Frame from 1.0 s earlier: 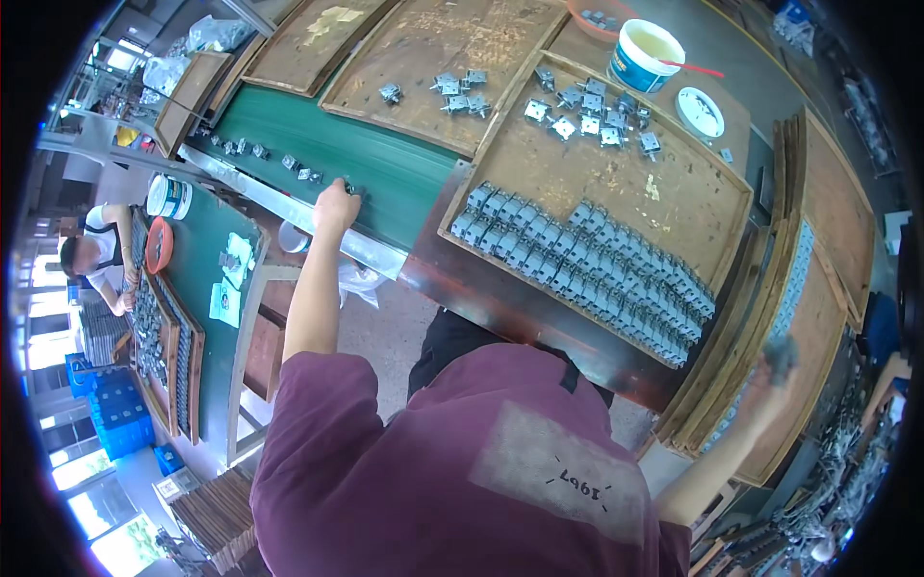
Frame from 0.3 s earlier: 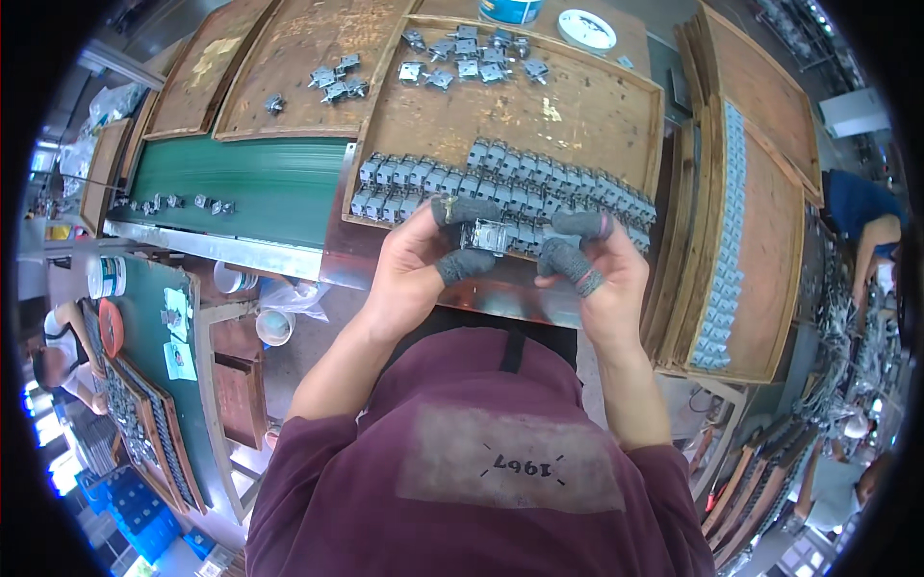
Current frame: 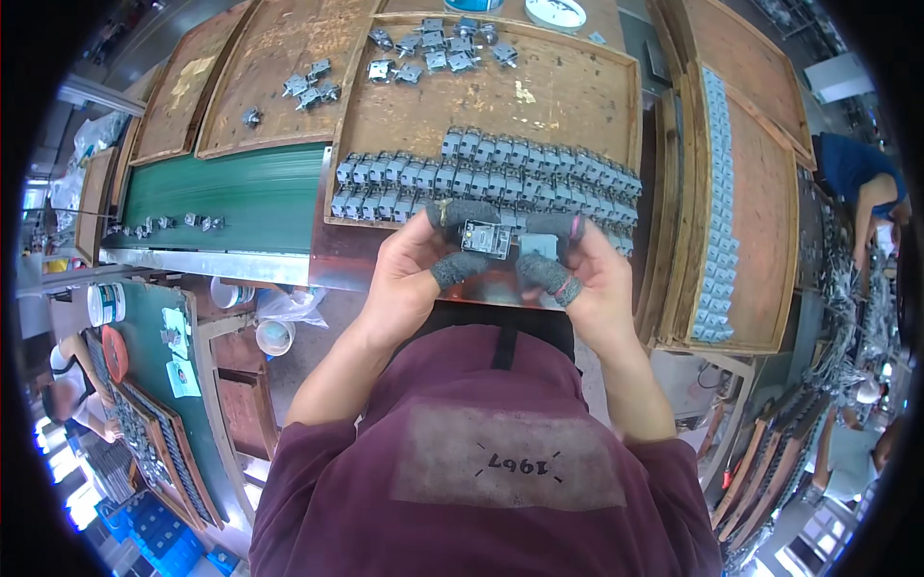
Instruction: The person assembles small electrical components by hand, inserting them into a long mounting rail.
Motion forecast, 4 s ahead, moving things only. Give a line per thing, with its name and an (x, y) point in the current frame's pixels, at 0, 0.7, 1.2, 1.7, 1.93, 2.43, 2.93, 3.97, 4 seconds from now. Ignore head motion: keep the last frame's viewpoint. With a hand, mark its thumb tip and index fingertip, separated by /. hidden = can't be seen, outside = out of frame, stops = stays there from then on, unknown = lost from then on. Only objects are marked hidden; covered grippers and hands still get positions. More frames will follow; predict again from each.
metal switch body: (487, 238) (505, 244) (526, 232) (547, 253) (475, 156) (433, 136) stops
gray switch cover: (539, 247) (532, 252) (536, 240) (554, 260) (475, 162) (434, 143) stops
metal switch body: (380, 69) (380, 69) (380, 69) (380, 69) (380, 69) (380, 69) (411, 92) (535, 200) (536, 200)
left hand: (478, 259)/(479, 206) (498, 268)/(508, 220) (524, 272)/(530, 196) (539, 288)/(546, 225) (459, 189)/(465, 153) (415, 153)/(428, 129) (368, 90)/(376, 74) (507, 217)/(531, 170) (510, 218)/(535, 171)
right hand: (530, 261)/(537, 218) (531, 267)/(548, 242) (541, 252)/(554, 231) (522, 285)/(539, 245) (657, 236)/(659, 216) (735, 241)/(729, 238) (762, 241)/(761, 240) (552, 223)/(568, 190) (552, 220)/(566, 189)

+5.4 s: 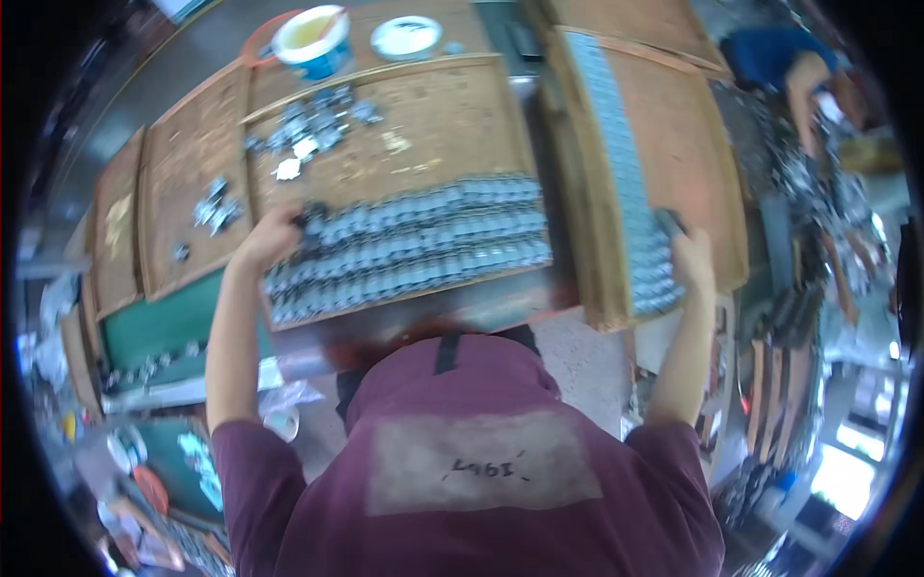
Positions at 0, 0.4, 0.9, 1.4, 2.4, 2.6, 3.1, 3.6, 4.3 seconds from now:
metal switch body: (287, 169) (287, 169) (283, 184) (380, 275) (440, 280) (453, 279) (308, 220) (305, 224) (301, 232)
gray switch cover: hidden hidden (566, 214) (439, 269) (456, 284) (462, 283) (310, 227) (307, 230) (301, 237)
metal switch body: (195, 355) (195, 355) (195, 355) (195, 355) (195, 355) (195, 355) hidden hidden (255, 301)
left hand: (298, 238)/(318, 216) (284, 205)/(285, 180) (298, 194)/(286, 183) (381, 289)/(370, 241) (455, 306)/(434, 241) (440, 300)/(432, 251) (288, 233)/(304, 209) (252, 252)/(253, 228) (289, 305)/(272, 279)
right hand: (665, 218)/(664, 217) (682, 210)/(682, 207) (559, 210)/(560, 191) (435, 287)/(445, 253) (426, 315)/(443, 287) (437, 304)/(450, 277) (671, 233)/(670, 230) (698, 215)/(697, 205) (438, 276)/(436, 242)

